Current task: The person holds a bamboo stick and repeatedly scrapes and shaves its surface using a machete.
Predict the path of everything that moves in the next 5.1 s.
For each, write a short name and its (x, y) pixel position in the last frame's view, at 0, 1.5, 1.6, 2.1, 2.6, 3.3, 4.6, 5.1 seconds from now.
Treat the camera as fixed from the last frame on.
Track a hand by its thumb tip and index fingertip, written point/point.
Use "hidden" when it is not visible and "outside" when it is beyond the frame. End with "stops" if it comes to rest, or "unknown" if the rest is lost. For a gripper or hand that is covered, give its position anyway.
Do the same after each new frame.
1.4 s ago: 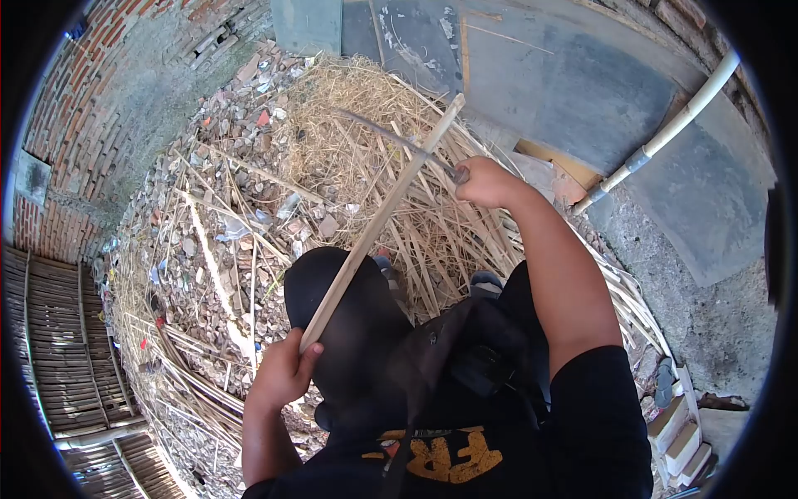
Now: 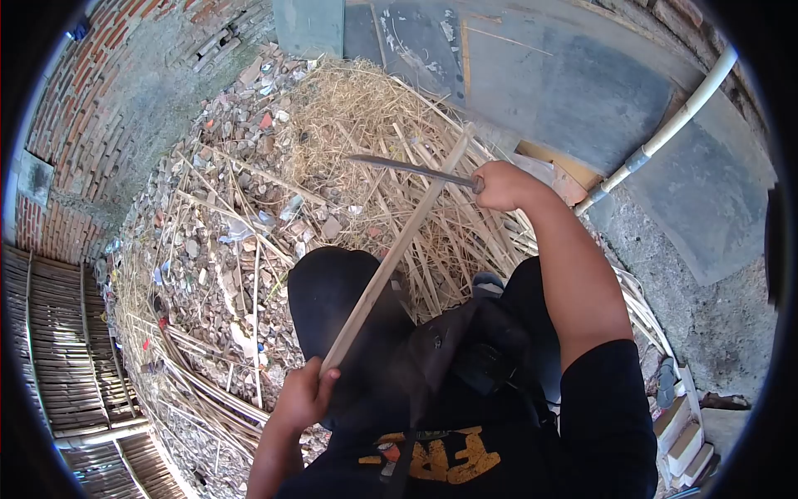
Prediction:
flat bamboo stick: (399, 247) (358, 185) (365, 179) (393, 234) (404, 208) (397, 217) (387, 210) (388, 208)
machete: (424, 171) (491, 98) (484, 94) (406, 150) (383, 193) (404, 150) (409, 134) (404, 141)
left hand: (336, 373)/(321, 380) (325, 342)/(309, 342) (332, 332)/(313, 323) (324, 390)/(301, 377) (329, 358)/(309, 366) stops
right hand: (482, 204)/(475, 193) (519, 154)/(528, 140) (517, 151)/(526, 133) (470, 189)/(473, 171) (458, 216)/(455, 200) (459, 197)/(456, 183) stops

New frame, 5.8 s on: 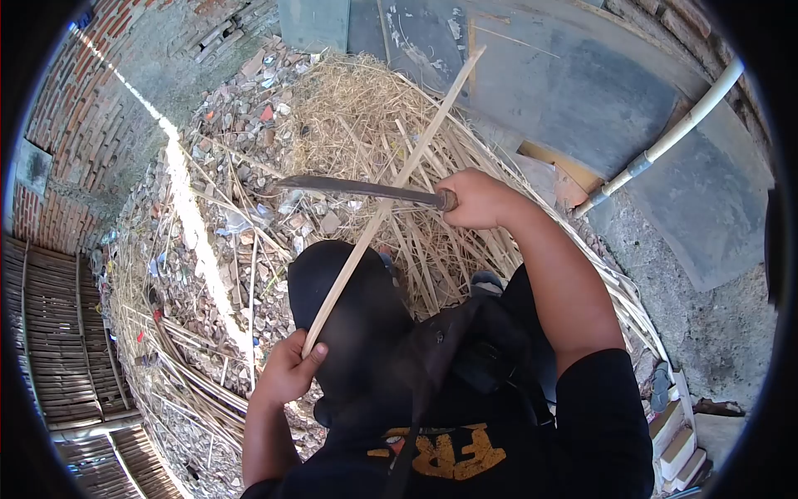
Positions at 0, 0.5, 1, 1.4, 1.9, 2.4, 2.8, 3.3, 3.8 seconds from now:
machete: (378, 191) (398, 151) (407, 138) (372, 158) (371, 167) (383, 165) (402, 129) (389, 165) (376, 197)
right hand: (450, 220)/(448, 213) (457, 193)/(453, 181) (461, 188)/(460, 182) (442, 205)/(439, 196) (447, 206)/(442, 196) (458, 200)/(455, 187) (461, 187)/(458, 179) (453, 208)/(451, 194) (452, 213)/(452, 203)

